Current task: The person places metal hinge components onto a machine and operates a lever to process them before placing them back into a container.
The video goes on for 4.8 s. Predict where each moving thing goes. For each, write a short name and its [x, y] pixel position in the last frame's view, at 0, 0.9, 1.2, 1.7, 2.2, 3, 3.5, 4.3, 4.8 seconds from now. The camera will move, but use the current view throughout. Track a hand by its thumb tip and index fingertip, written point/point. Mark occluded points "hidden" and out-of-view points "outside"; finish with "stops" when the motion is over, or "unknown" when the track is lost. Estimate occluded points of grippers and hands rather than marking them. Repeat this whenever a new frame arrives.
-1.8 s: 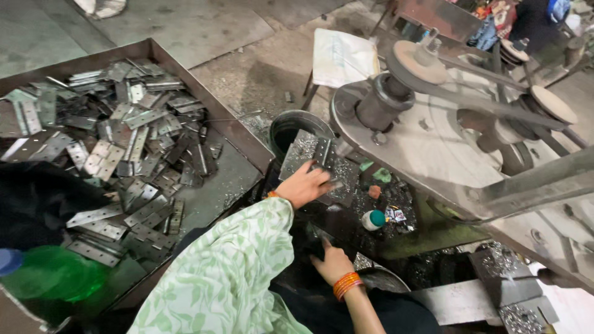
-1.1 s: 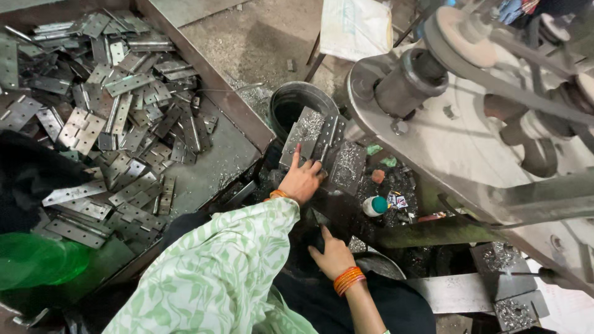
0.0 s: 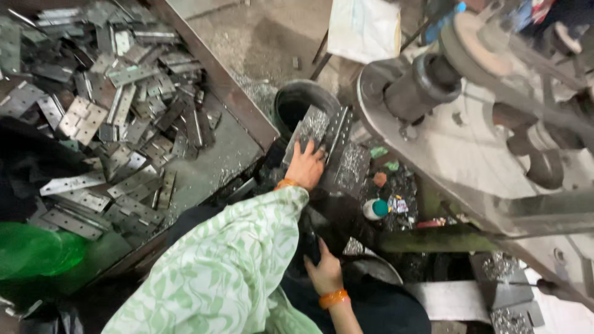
black-handled machine lever: [312, 243] [307, 238] [309, 235] [315, 226] [307, 237] [322, 234] [323, 225] [323, 225] [307, 243]
steel hinge: [332, 142] [335, 138] [335, 139] [333, 135] [335, 132] [323, 172] [339, 178] [324, 161] [325, 157]
left hand: [318, 168]/[318, 162] [321, 166]/[319, 161] [323, 157]/[321, 154] [324, 159]/[325, 147] [324, 155]/[324, 146] [311, 189]/[313, 178] [326, 174]/[325, 168] [312, 181]/[310, 173] [315, 177]/[315, 166]
right hand: [304, 256]/[320, 235] [304, 254]/[321, 229] [308, 252]/[323, 230] [314, 242]/[328, 222] [303, 256]/[317, 233] [313, 243]/[326, 223] [348, 193]/[355, 188] [324, 224]/[332, 202] [300, 260]/[318, 236]

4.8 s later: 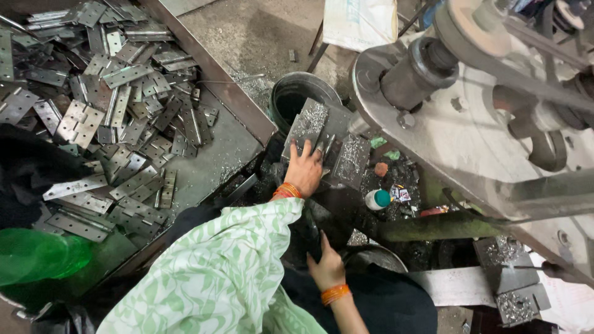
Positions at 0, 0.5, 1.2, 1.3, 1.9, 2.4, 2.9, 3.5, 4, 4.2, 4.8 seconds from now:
black-handled machine lever: [313, 236] [309, 237] [305, 238] [307, 234] [306, 238] [305, 238] [312, 221] [317, 213] [318, 212] [318, 215] [312, 216]
steel hinge: [327, 149] [329, 145] [330, 138] [331, 138] [333, 132] [331, 124] [338, 123] stops
bunch of steel hinges: hidden hidden hidden hidden hidden hidden [85, 117] [78, 103] [116, 102] [162, 111] [213, 143]
left hand: [318, 170]/[317, 159] [320, 166]/[316, 162] [321, 160]/[321, 152] [320, 161]/[320, 155] [318, 160]/[319, 152] [321, 151]/[321, 140] [297, 135]/[294, 122] [112, 106]/[79, 94] [136, 114]/[108, 106] [164, 137]/[148, 123] [211, 140]/[196, 116]
right hand: [307, 253]/[323, 229] [304, 254]/[321, 231] [301, 250]/[316, 231] [304, 250]/[318, 229] [301, 252]/[316, 232] [299, 251]/[315, 231] [318, 232]/[330, 213] [327, 232]/[336, 210] [325, 230]/[333, 206] [326, 232]/[334, 211] [316, 232]/[326, 212]

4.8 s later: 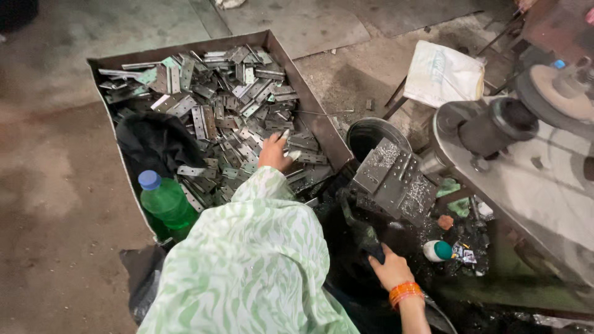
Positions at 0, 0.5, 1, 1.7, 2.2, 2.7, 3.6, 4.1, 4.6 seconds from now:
black-handled machine lever: [369, 241] [387, 252] [387, 252] [387, 252] [387, 252] [387, 252] [395, 248] [393, 242] [383, 240]
steel hinge: hidden hidden hidden hidden hidden [248, 171] [352, 170] [399, 185] [396, 175]
left hand: [295, 157]/[287, 136] [444, 159]/[449, 106] [357, 92]/[354, 59] [321, 162]/[327, 140] [260, 189]/[263, 170] [251, 184]/[251, 170] [335, 176]/[365, 158] [391, 210]/[398, 196] [390, 201]/[386, 191]
right hand: [371, 258]/[383, 243] [315, 274]/[328, 234] outside outside outside [412, 287]/[407, 276] [382, 266]/[390, 245] [378, 262]/[391, 239] [372, 259]/[387, 237]

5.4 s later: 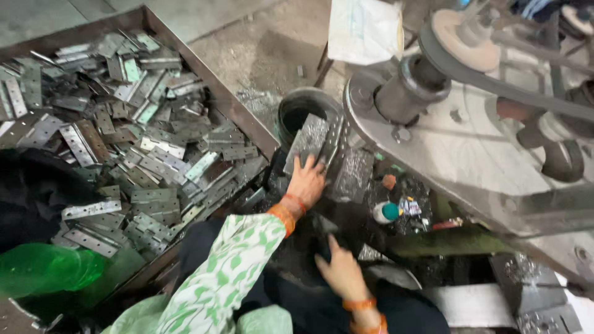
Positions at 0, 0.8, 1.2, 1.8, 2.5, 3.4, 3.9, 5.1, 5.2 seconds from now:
black-handled machine lever: [325, 235] [318, 240] [319, 239] [320, 238] [326, 236] [333, 235] [333, 248] [325, 236] [326, 234]
steel hinge: [331, 153] [328, 152] [328, 151] [330, 147] [334, 146] [334, 173] [345, 187] [330, 164] [331, 160]
left hand: [321, 183]/[321, 175] [321, 173]/[319, 167] [321, 171]/[320, 165] [325, 168]/[324, 155] [327, 170]/[328, 157] [323, 197]/[329, 186] [319, 183]/[323, 173] stops
right hand: [318, 259]/[332, 235] [309, 263]/[324, 237] [313, 262]/[326, 237] [314, 259]/[328, 235] [319, 258]/[332, 234] [326, 254]/[341, 236] [362, 204]/[372, 195] [321, 258]/[336, 231] [321, 261]/[336, 234]

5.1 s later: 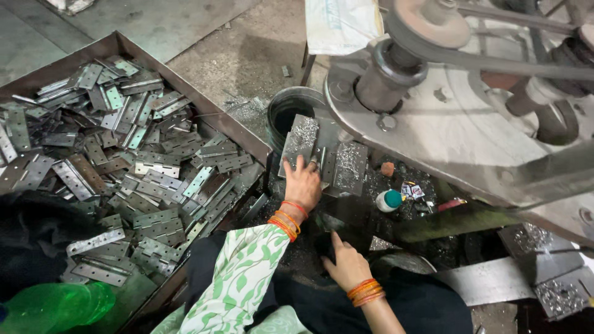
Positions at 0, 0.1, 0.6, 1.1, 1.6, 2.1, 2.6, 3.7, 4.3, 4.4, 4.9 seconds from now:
black-handled machine lever: [326, 236] [327, 234] [326, 237] [318, 249] [314, 254] [312, 254] [312, 241] [320, 243] [321, 239] [320, 238] [314, 258]
steel hinge: [321, 163] [321, 160] [321, 159] [321, 156] [322, 149] [322, 142] [323, 140] [323, 140] [323, 140] [323, 140] hidden
steel hinge: hidden hidden hidden hidden hidden hidden hidden [281, 167] [318, 166] [319, 163] [318, 157]
left hand: [316, 181]/[314, 174] [315, 181]/[313, 175] [314, 183]/[314, 175] [314, 176]/[313, 169] [315, 175]/[314, 162] [317, 170]/[315, 161] [258, 153]/[254, 144] [281, 161]/[276, 148] [317, 188]/[325, 177] [319, 185]/[324, 175] [317, 189]/[316, 175]
right hand: [324, 258]/[335, 229] [325, 261]/[336, 232] [323, 264]/[335, 235] [317, 272]/[328, 242] [314, 273]/[326, 247] [315, 271]/[326, 247] [322, 254]/[332, 230] [320, 254]/[330, 232] [319, 254]/[328, 229] [319, 253]/[329, 229] [315, 272]/[326, 246]

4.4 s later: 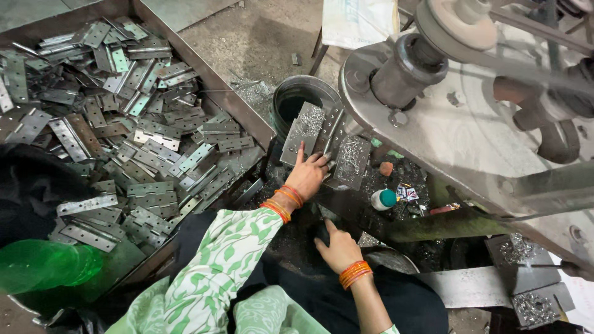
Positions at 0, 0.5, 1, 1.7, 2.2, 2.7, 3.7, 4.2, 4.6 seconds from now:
black-handled machine lever: [322, 225] [311, 246] [307, 243] [308, 239] [307, 245] [324, 235] [319, 230] [319, 230] [310, 241]
steel hinge: [325, 153] [325, 147] [330, 142] [331, 138] [333, 135] [326, 152] [348, 169] [321, 163] [323, 157]
left hand: [322, 174]/[329, 165] [321, 178]/[321, 164] [319, 164]/[321, 153] [322, 160]/[322, 149] [323, 155]/[323, 144] [318, 180]/[318, 168] [327, 166]/[325, 153] [315, 183]/[313, 172] [315, 176]/[313, 170]
right hand: [316, 241]/[328, 219] [308, 260]/[321, 236] [307, 261]/[321, 237] [308, 256]/[322, 232] [306, 262]/[320, 238] [317, 246]/[331, 221] [363, 187]/[369, 179] [323, 215]/[329, 198] [311, 263]/[325, 233]

